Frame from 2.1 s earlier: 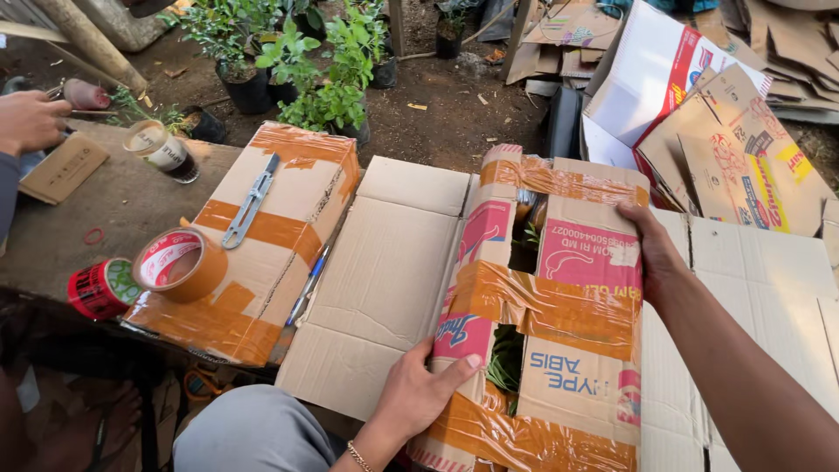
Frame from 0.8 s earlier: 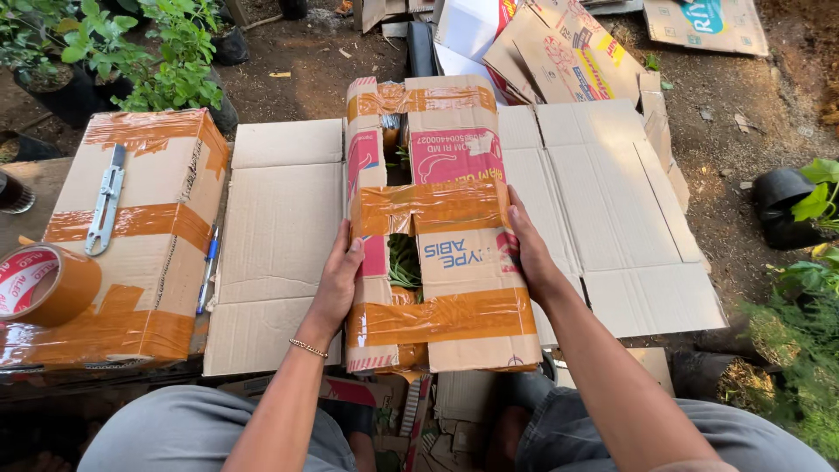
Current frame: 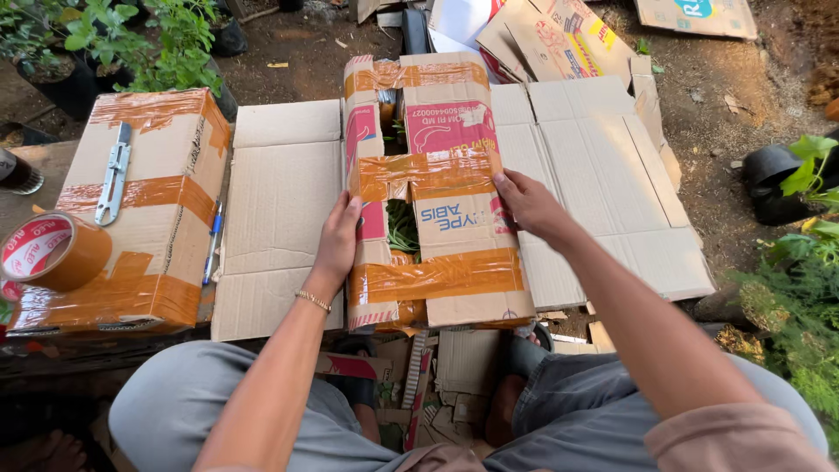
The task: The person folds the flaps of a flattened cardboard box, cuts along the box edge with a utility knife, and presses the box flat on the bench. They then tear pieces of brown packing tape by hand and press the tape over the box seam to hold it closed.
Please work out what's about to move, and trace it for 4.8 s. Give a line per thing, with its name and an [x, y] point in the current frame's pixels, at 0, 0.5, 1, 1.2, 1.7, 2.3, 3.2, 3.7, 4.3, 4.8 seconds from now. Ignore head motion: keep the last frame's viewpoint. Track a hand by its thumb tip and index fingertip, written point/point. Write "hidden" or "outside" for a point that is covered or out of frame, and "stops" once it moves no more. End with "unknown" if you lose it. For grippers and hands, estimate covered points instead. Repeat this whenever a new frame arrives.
taped cardboard parcel with pink print: [430, 184] [431, 191] [431, 220] [432, 224] [436, 222] [444, 209] [459, 208] [461, 196] [459, 186] [447, 176]
flattened cardboard box: [286, 210] [286, 210] [286, 210] [286, 210] [286, 210] [286, 210] [315, 215] [299, 225] [292, 207] [292, 207]
left hand: [354, 199]/[354, 189] [378, 179]/[377, 199] [373, 206]/[366, 214] [372, 207]/[371, 212] [375, 206]/[371, 212] [389, 198]/[385, 204] [320, 227]/[288, 224] [276, 266]/[205, 249] [371, 255]/[376, 227] [408, 347]/[369, 258]
right hand: [495, 174]/[490, 176] [491, 186]/[490, 193] [474, 185]/[477, 204] [476, 187]/[476, 203] [480, 185]/[480, 193] [487, 178]/[487, 182] [479, 204]/[526, 153] [484, 196]/[529, 148] [538, 205]/[532, 183] [527, 335]/[536, 247]

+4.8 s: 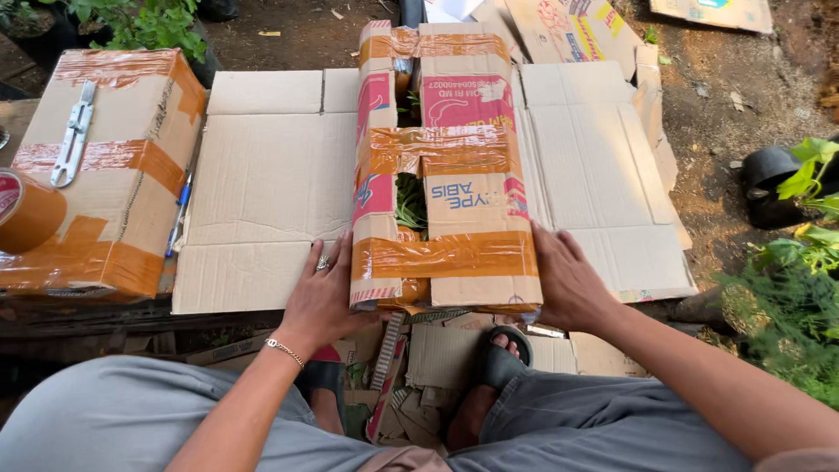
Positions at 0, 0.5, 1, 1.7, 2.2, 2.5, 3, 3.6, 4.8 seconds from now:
left hand: [388, 328]/[354, 236] [392, 314]/[354, 232] [392, 321]/[348, 238] [404, 312]/[356, 233] [374, 316]/[352, 235] [314, 303]/[343, 254] [364, 331]/[338, 251] [392, 321]/[365, 258] [398, 320]/[367, 262]
right hand: [510, 324]/[525, 235] [507, 303]/[536, 219] [514, 309]/[526, 232] [523, 299]/[545, 218] [528, 297]/[541, 218] [565, 283]/[539, 240] [536, 321]/[550, 230] [529, 311]/[547, 230] [526, 318]/[555, 235]

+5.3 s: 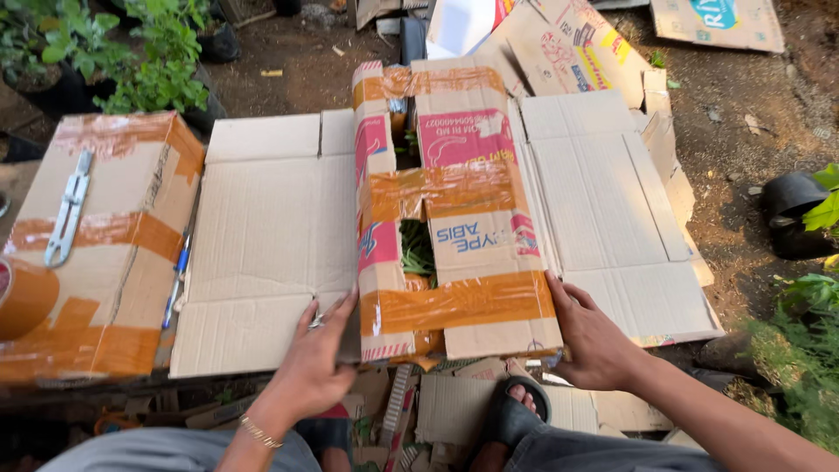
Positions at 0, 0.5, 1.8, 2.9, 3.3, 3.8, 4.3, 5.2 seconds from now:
taped cardboard parcel with pink print: [448, 199] [452, 224] [453, 241] [450, 190] [435, 197] stops
silver utility knife: [69, 210] [69, 210] [69, 210] [69, 210] [69, 210] [87, 169] [217, 105] [560, 90]
left hand: [349, 364]/[351, 290] [339, 123]/[350, 116] [376, 123]/[353, 89] [397, 227]/[386, 203] [334, 231]/[319, 215] [109, 176]/[82, 169] [225, 100]/[226, 87] [339, 138]/[342, 133]
right hand: [554, 353]/[555, 269] [526, 116]/[513, 108] [516, 135]/[522, 100] [536, 210]/[531, 208] [475, 242]/[480, 213] [423, 298]/[418, 259] [447, 243]/[436, 211] [552, 121]/[548, 126]

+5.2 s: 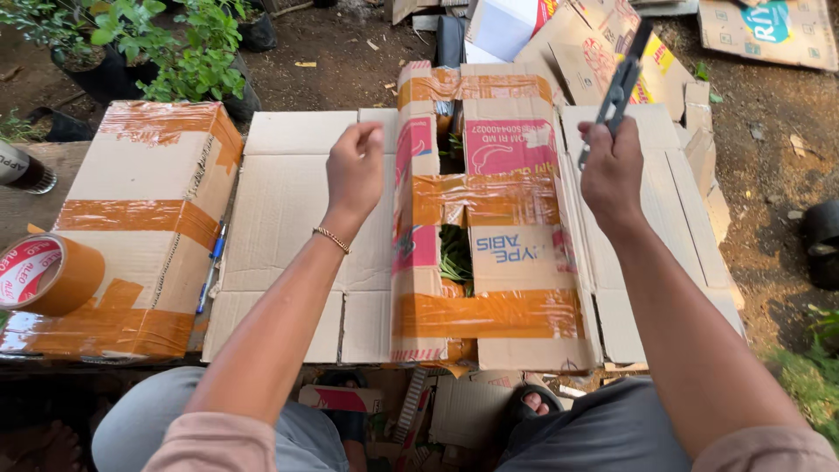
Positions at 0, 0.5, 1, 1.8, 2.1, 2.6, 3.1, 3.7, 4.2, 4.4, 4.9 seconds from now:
silver utility knife: [615, 97] [611, 144] [613, 150] [651, 141] [510, 124] [446, 102] [447, 97] [440, 106] [444, 128] [443, 133] [440, 150]
left hand: [378, 134]/[380, 130] [420, 209]/[411, 170] [426, 209]/[418, 166] [416, 203]/[419, 166] [416, 224]/[434, 173] [446, 213]/[436, 169] [448, 211]/[442, 169] [438, 210]/[433, 169] [439, 202]/[430, 169] [437, 203]/[424, 186] [425, 210]/[425, 175]
right hand: [598, 128]/[592, 132] [600, 174]/[590, 177] [607, 179]/[596, 185] [640, 157]/[636, 161] [535, 161]/[542, 150] [473, 104]/[471, 94] [478, 94]/[466, 93] [467, 102]/[468, 104] [470, 129]/[467, 118] [470, 135]/[470, 128] [467, 153]/[470, 148]

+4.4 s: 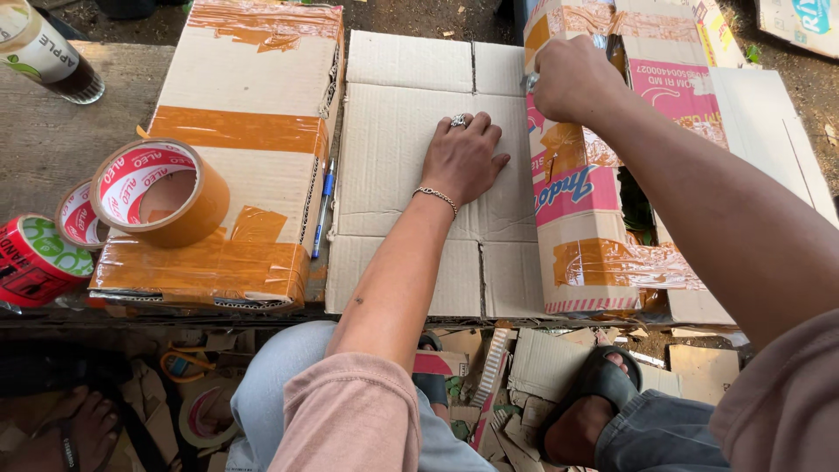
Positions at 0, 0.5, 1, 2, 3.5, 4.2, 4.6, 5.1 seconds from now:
silver utility knife: [531, 81] [528, 98] [525, 119] hidden hidden [538, 172] [540, 193] [542, 216]
left hand: [506, 159]/[491, 140] [492, 167]/[494, 129] [475, 167]/[485, 147] [496, 231]/[487, 152] [477, 224]/[466, 166] [471, 221]/[475, 181] [479, 223]/[488, 174] [480, 224]/[487, 174]
right hand: [549, 89]/[546, 81] [545, 108]/[546, 102] [542, 118]/[551, 116] [539, 164]/[552, 160] [534, 270]/[550, 267] [563, 177]/[561, 164] [549, 188]/[560, 181] [564, 209]/[566, 209]

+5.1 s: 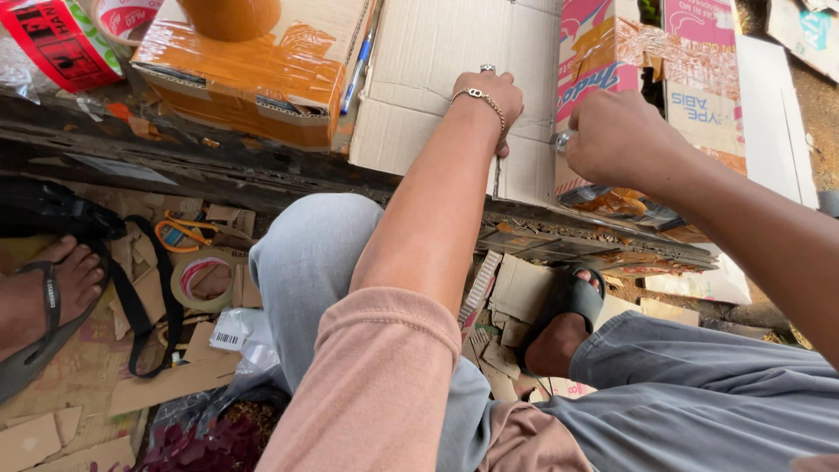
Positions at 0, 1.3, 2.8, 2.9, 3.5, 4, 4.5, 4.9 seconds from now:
flattened cardboard box: [439, 59] [433, 55] [442, 59] [445, 56] [522, 34] [547, 22] [589, 34] [585, 44]
silver utility knife: [564, 140] [766, 68] [707, 147] stops
left hand: [494, 161]/[507, 115] [404, 82]/[334, 37] [357, 132]/[342, 124] [348, 109]/[337, 109] [352, 48]/[372, 52] [440, 38]/[499, 49] [499, 41]/[512, 40] [471, 31]/[500, 33]
right hand: [584, 140]/[583, 146] [774, 105]/[776, 89] [385, 199]/[379, 129] [391, 180]/[376, 129] [482, 150]/[481, 110] [516, 148]/[529, 95] [536, 157]/[533, 146] [536, 164]/[531, 166]

